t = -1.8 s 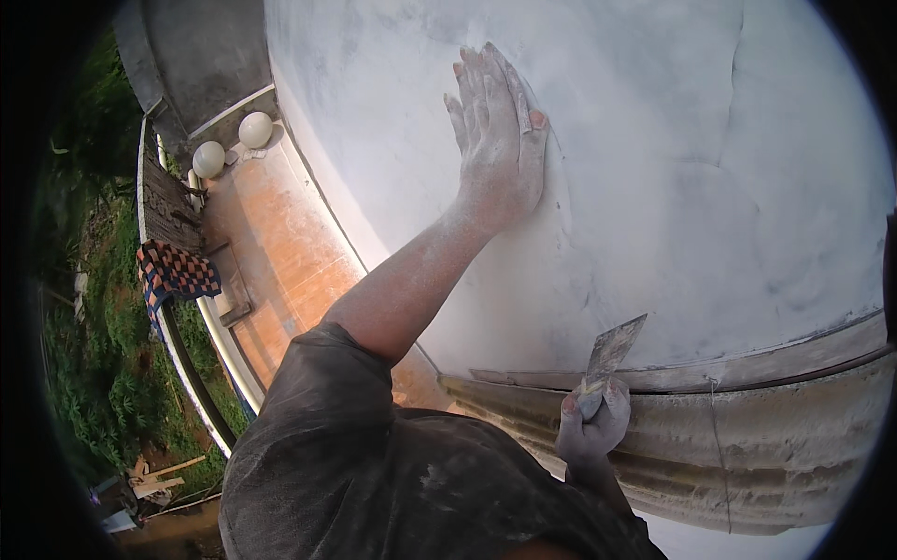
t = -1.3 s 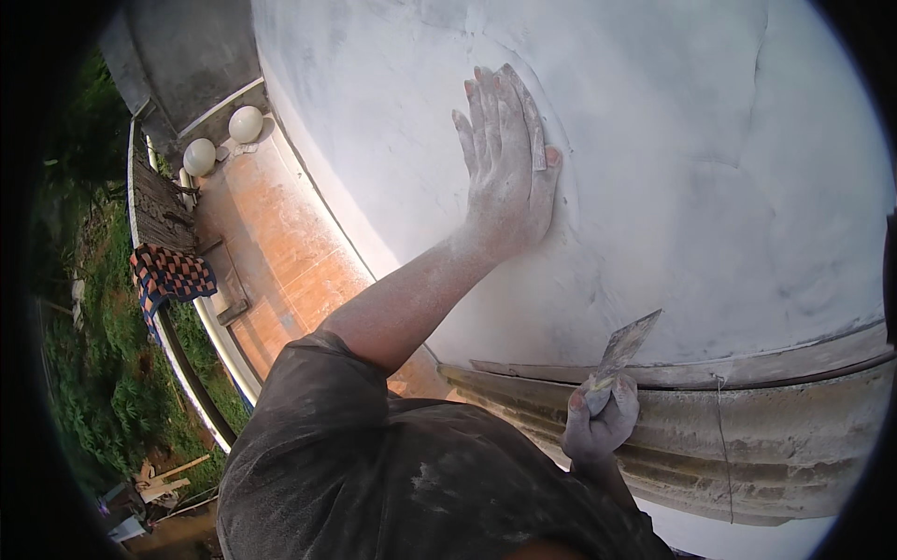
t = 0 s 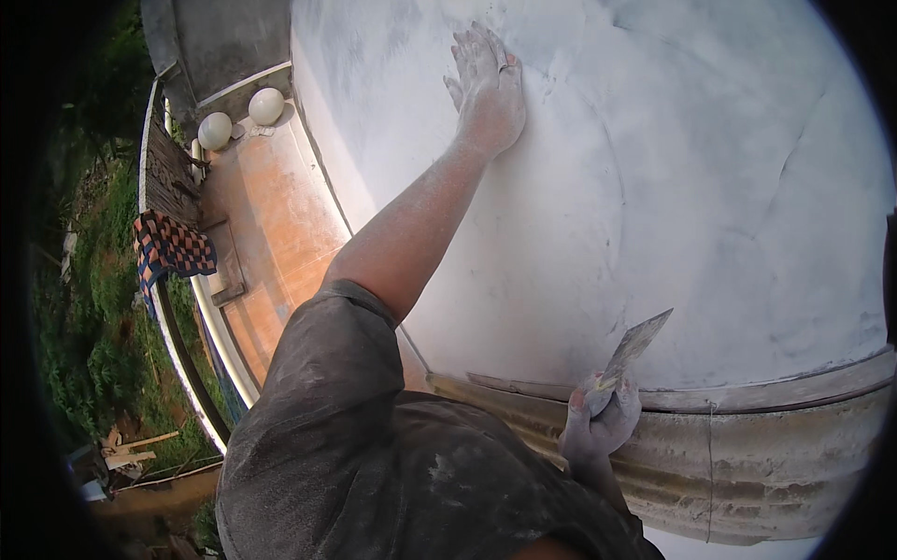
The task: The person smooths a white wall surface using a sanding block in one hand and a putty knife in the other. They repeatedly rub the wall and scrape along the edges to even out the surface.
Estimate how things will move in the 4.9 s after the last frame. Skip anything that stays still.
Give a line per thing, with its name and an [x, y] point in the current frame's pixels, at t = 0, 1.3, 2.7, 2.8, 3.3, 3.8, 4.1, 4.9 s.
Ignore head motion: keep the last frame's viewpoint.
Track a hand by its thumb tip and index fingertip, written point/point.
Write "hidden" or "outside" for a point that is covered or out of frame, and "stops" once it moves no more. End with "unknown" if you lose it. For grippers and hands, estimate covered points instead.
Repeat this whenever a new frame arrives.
metal putty knife: [618, 365] [599, 336] [346, 221] [421, 312] [429, 357] [411, 326] [428, 357] [438, 355]
folded sandpaper pad: [496, 50] [458, 55] [304, 192] [298, 194] [307, 315] [453, 340] [461, 372] [461, 393]
left hand: [535, 105]/[497, 62] [461, 89]/[442, 62] [287, 187]/[298, 195] [275, 193]/[283, 200] [297, 320]/[299, 324] [427, 335]/[439, 340] [441, 360]/[447, 367] [446, 385]/[444, 382]
right hand: [572, 397]/[614, 376] [559, 383]/[593, 357] [381, 244]/[392, 237] [424, 324]/[426, 318] [437, 378]/[446, 366] [414, 380]/[423, 355] [457, 390]/[465, 366] [471, 390]/[473, 376]

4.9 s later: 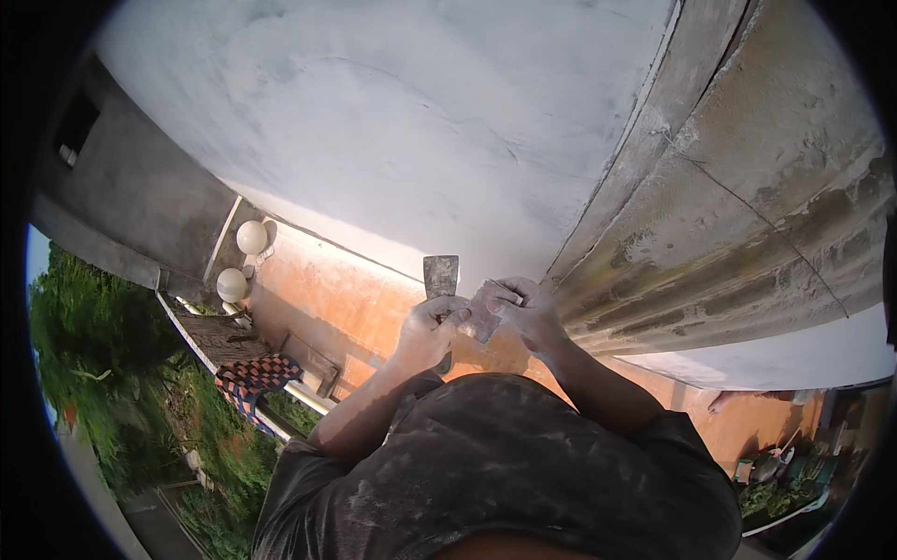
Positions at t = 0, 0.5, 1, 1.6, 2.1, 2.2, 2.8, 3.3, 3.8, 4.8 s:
metal putty knife: [442, 294] [352, 260] [315, 237] [227, 140] [219, 122] [224, 118] [238, 117] [240, 112] stops
folded sandpaper pad: [485, 312] [380, 290] [339, 271] [397, 159] [458, 130] [373, 95] [476, 93] [364, 52] [388, 64] [535, 267]
left hand: [464, 313]/[465, 313] [366, 281]/[370, 281] [320, 259]/[328, 251] [235, 143]/[218, 118] [224, 117]/[229, 104] [229, 116]/[236, 103] [246, 116]/[255, 109] [250, 116]/[257, 113] [254, 120]/[261, 116] [251, 111]/[257, 105]
right hand: [490, 304]/[489, 291] [385, 287]/[386, 279] [336, 272]/[336, 260] [400, 194]/[386, 162] [444, 123]/[480, 100] [394, 92]/[418, 66] [447, 82]/[495, 73] [383, 72]/[396, 37] [376, 75]/[392, 43] [547, 247]/[557, 259]

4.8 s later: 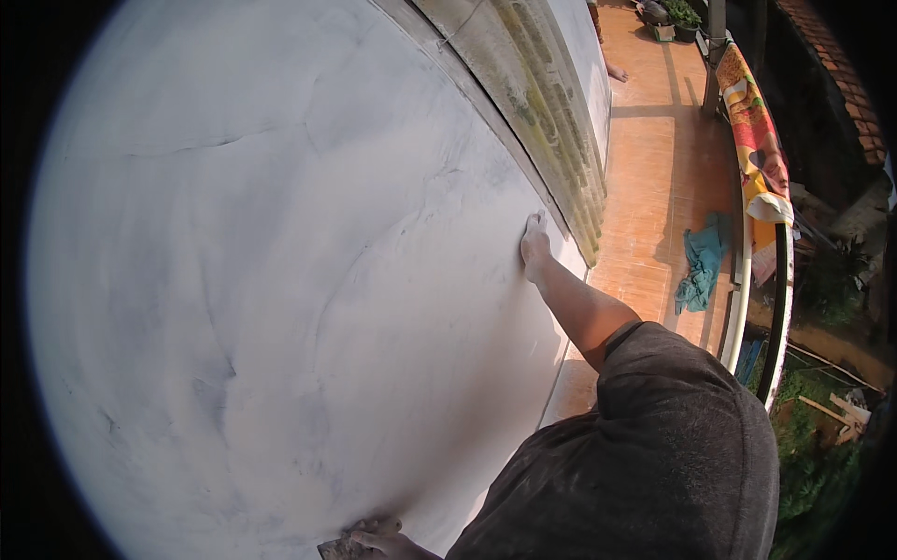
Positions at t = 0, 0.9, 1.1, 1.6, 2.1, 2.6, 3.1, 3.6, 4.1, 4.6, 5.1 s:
metal putty knife: [346, 546] [342, 494] [346, 488] [362, 459] [396, 332] [384, 344] [369, 350] [379, 345] [391, 339] [398, 336] [407, 329]
folded sandpaper pad: [538, 223] [535, 212] [526, 203] [505, 220] [542, 219] [490, 225] [545, 239] [534, 249] [525, 245] [505, 223] [530, 220]
left hand: [351, 525]/[345, 517] [332, 496]/[332, 481] [335, 493]/[335, 478] [366, 454]/[371, 442] [402, 323]/[402, 339] [388, 329]/[384, 347] [373, 336]/[369, 351] [381, 336]/[374, 339] [399, 330]/[388, 337] [408, 329]/[406, 336] [412, 323]/[412, 327]
right hand: [519, 208]/[527, 206] [495, 215]/[503, 192] [493, 221]/[502, 195] [510, 211]/[523, 195] [516, 208]/[540, 212] [484, 258]/[505, 213] [510, 235]/[535, 228] [522, 237]/[534, 241] [514, 252]/[526, 234] [499, 273]/[505, 215] [506, 259]/[523, 208]

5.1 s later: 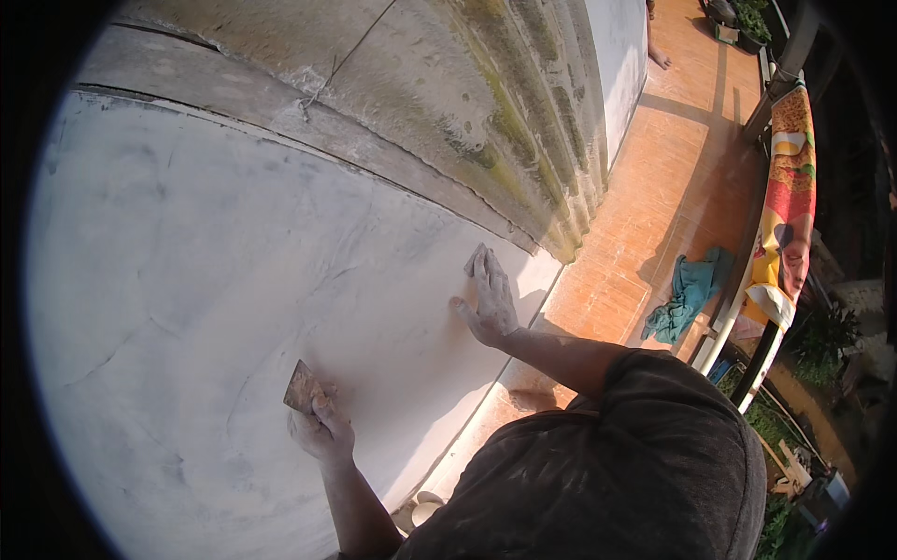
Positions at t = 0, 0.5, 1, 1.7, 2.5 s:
folded sandpaper pad: [476, 262] [485, 252] [434, 232] [443, 248] [449, 247]
right hand: [439, 301]/[471, 246] [444, 279]/[481, 239] [426, 290]/[457, 234] [429, 293]/[469, 242] [433, 283]/[470, 241]

